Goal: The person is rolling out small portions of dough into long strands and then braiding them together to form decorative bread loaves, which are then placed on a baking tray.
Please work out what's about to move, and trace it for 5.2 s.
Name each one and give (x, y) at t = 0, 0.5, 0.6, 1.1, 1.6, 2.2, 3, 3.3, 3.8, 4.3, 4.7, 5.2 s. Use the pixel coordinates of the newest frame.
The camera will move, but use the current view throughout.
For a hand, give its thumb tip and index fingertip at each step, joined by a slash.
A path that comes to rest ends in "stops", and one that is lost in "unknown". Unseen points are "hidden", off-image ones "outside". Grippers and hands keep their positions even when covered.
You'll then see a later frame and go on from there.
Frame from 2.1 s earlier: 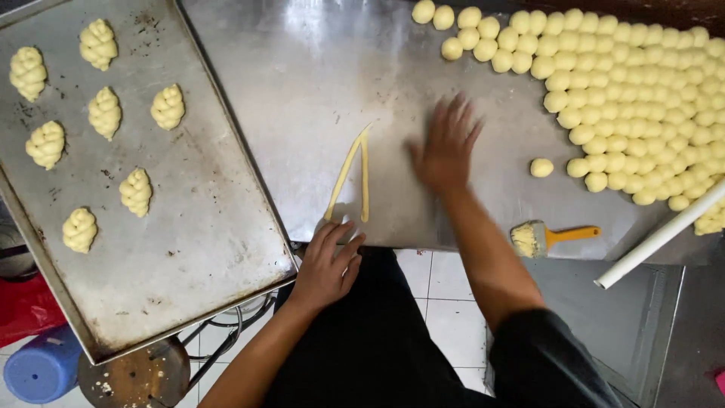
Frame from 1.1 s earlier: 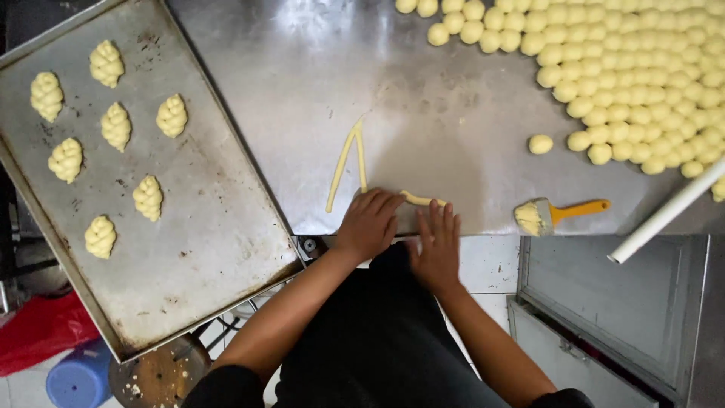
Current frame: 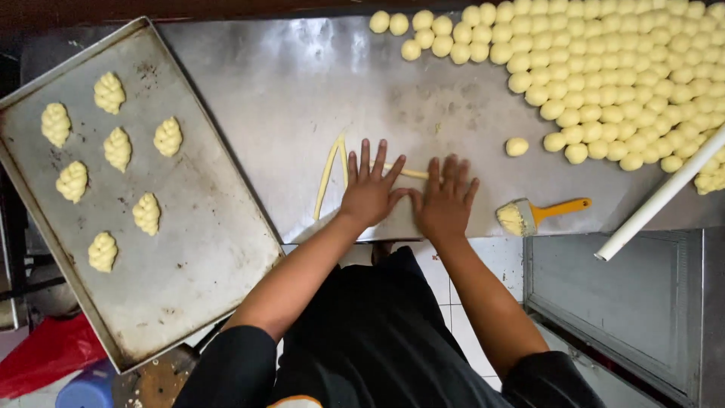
braided dough loaf: (333, 165) (333, 165) (333, 165) (333, 165) (332, 165) (333, 166) (330, 154) (322, 148) (326, 147) (340, 142) (338, 145) (325, 145)
dough strand: (410, 173) (414, 171) (409, 173) (322, 181) (322, 177) (326, 180) (326, 180) hidden hidden hidden hidden hidden
left hand: (409, 191)/(402, 156) (371, 168)/(376, 160) (371, 179)/(373, 173) (313, 226)/(313, 218) (325, 222)/(319, 212) (309, 183)/(305, 185) (307, 144)/(310, 141) (319, 180)/(322, 174) (363, 187)/(356, 168) (399, 183)/(394, 161) (274, 165)/(267, 158) (286, 123)/(286, 126)
right hand: (408, 191)/(435, 161) (450, 181)/(452, 178) (446, 181)/(449, 179) (335, 149)/(336, 148) (342, 129)/(349, 127) (352, 188)/(355, 186) (282, 183)/(280, 183) (324, 210)/(334, 202) (345, 115)/(346, 111) (360, 137)/(358, 133) (331, 176)/(327, 164) (283, 176)/(287, 150)

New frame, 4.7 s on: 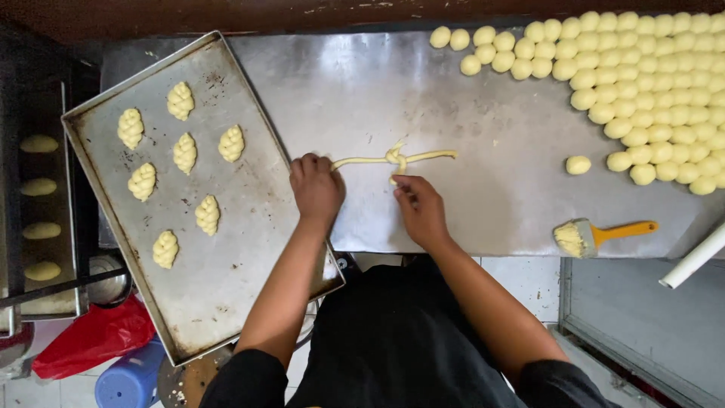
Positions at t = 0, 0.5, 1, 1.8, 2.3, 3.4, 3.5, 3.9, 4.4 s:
left hand: (335, 175)/(328, 169) (356, 137)/(354, 139) (402, 186)/(399, 166) (353, 170)/(348, 148) (389, 170)/(386, 170) (392, 210)/(392, 196) (390, 215)/(391, 195) (389, 216)/(388, 210) (385, 210)/(392, 202)
right hand: (397, 190)/(393, 178) (347, 187)/(351, 162) (418, 185)/(418, 173) (396, 191)/(393, 183) (374, 207)/(370, 192) (403, 211)/(398, 211) (411, 196)/(413, 186) (402, 206)/(394, 199) (399, 220)/(392, 213)

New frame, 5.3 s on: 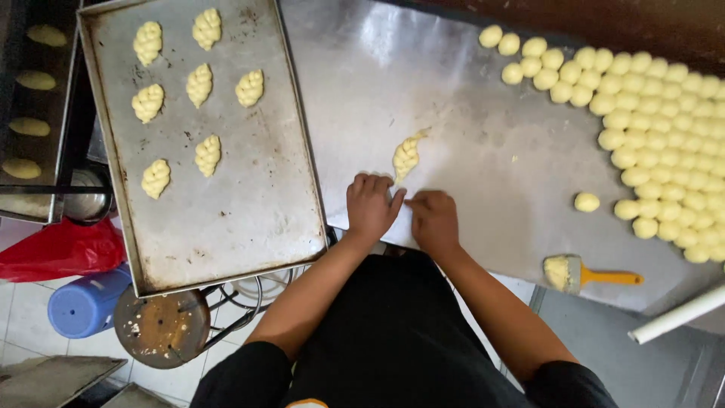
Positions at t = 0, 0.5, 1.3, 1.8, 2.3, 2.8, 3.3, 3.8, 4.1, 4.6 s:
braided dough loaf: (406, 156) (401, 157) (255, 163) stops
left hand: (401, 192)/(391, 185) (408, 180)/(387, 173) (243, 176)/(224, 161) (215, 185)/(197, 154) (281, 194)/(258, 164) (365, 233)/(365, 228) (351, 252)/(354, 246) (331, 244)/(335, 240) (327, 254)/(331, 248) (343, 244)/(347, 239)
right hand: (416, 206)/(404, 202) (422, 128)/(420, 122) (246, 154)/(239, 143) (271, 195)/(262, 182) (421, 222)/(416, 211) (614, 213)/(628, 203) (603, 189)/(629, 174) (359, 251)/(362, 221) (381, 120)/(417, 91) (379, 105)/(414, 73)

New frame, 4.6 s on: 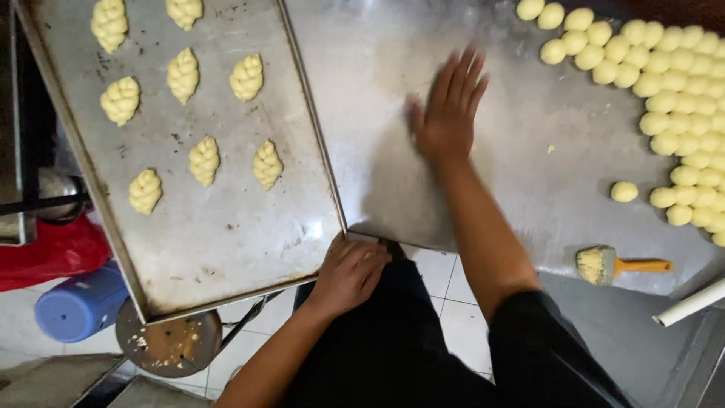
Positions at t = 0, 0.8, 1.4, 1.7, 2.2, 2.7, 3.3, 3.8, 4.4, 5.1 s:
dough strand: hidden (447, 223) (455, 176) (466, 176) (425, 164) (416, 162) stops
dough strand: hidden hidden hidden hidden (576, 54) (569, 55) hidden hidden (468, 224) (502, 192)
left hand: (382, 263)/(388, 257) (438, 261)/(438, 231) (459, 196)/(441, 150) (438, 185)/(447, 149) (412, 208)/(406, 200) (411, 245)/(403, 214) (409, 246)/(418, 223) (400, 241)/(406, 222) (450, 223)/(463, 208) (500, 206)/(495, 162)
right hand: (410, 95)/(455, 56) (447, 254)/(443, 241) (457, 196)/(489, 163) (486, 197)/(513, 168) (455, 132)/(450, 119) (559, 62)/(578, 37) (442, 153)/(480, 112) (449, 154)/(495, 121) (486, 228)/(480, 213) (495, 201)/(533, 164)

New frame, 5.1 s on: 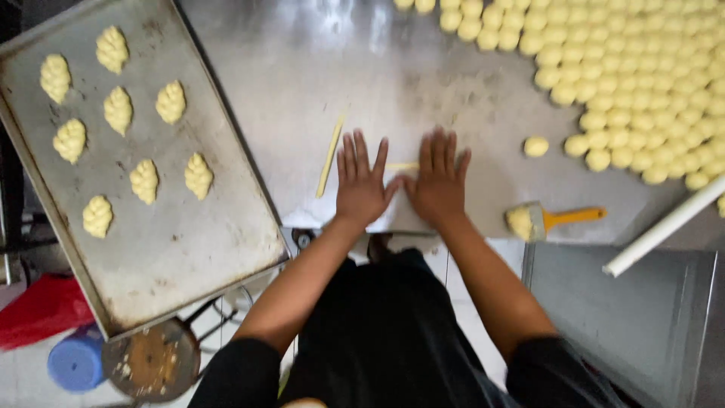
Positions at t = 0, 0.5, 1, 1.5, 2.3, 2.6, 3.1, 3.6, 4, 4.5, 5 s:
dough strand: (400, 167) (404, 156) (348, 159) stops
dough strand: hidden hidden hidden hidden (425, 195) (426, 137) (421, 141) (416, 201) (426, 205) (438, 178) (432, 175)
left hand: (400, 180)/(383, 140) (365, 169)/(364, 155) (351, 201)/(342, 193) (371, 228)/(358, 200) (343, 230)/(343, 210) (353, 237)/(354, 219) (358, 230)/(358, 215) (402, 206)/(413, 182) (402, 234)/(407, 216) (429, 216)/(432, 173) (385, 175)/(387, 168)
right hand: (401, 178)/(427, 138) (439, 169)/(445, 150) (356, 121)/(357, 119) (384, 77)/(392, 72) (402, 252)/(408, 233) (414, 77)/(459, 46) (421, 86)/(468, 61) (431, 214)/(430, 190) (436, 226)/(431, 226) (434, 198)/(460, 163) (470, 174)/(474, 174)

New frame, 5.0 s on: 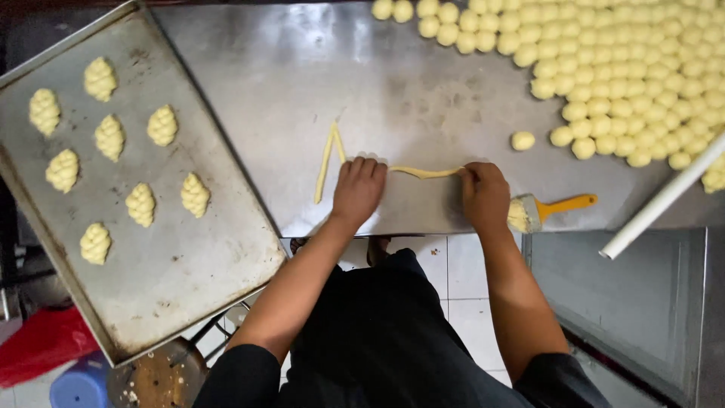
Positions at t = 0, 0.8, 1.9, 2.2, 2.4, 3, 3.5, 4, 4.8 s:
dough strand: (325, 163) (325, 163) (322, 112) (313, 96) (310, 114) (318, 145) (342, 135) (357, 125) (357, 125)
dough strand: (340, 145) (340, 145) (343, 113) (326, 124) (315, 131) (295, 138) (295, 138) (295, 138) (314, 137)
dough strand: (425, 173) (290, 166) (247, 168) (247, 168) (247, 168) (281, 151) (281, 79) (283, 114) (267, 121)
left hand: (379, 177)/(380, 170) (323, 205)/(319, 194) (305, 87)/(305, 87) (300, 77)/(301, 76) (294, 101)/(298, 96) (316, 169)/(317, 162) (371, 158)/(365, 135) (312, 159)/(313, 157) (298, 125)/(298, 117)
right hand: (461, 170)/(465, 169) (330, 124)/(342, 119) (355, 101)/(358, 84) (292, 124)/(287, 125) (268, 141)/(269, 143) (341, 164)/(343, 164) (355, 85)/(342, 92) (344, 145)/(341, 134) (281, 175)/(281, 154)

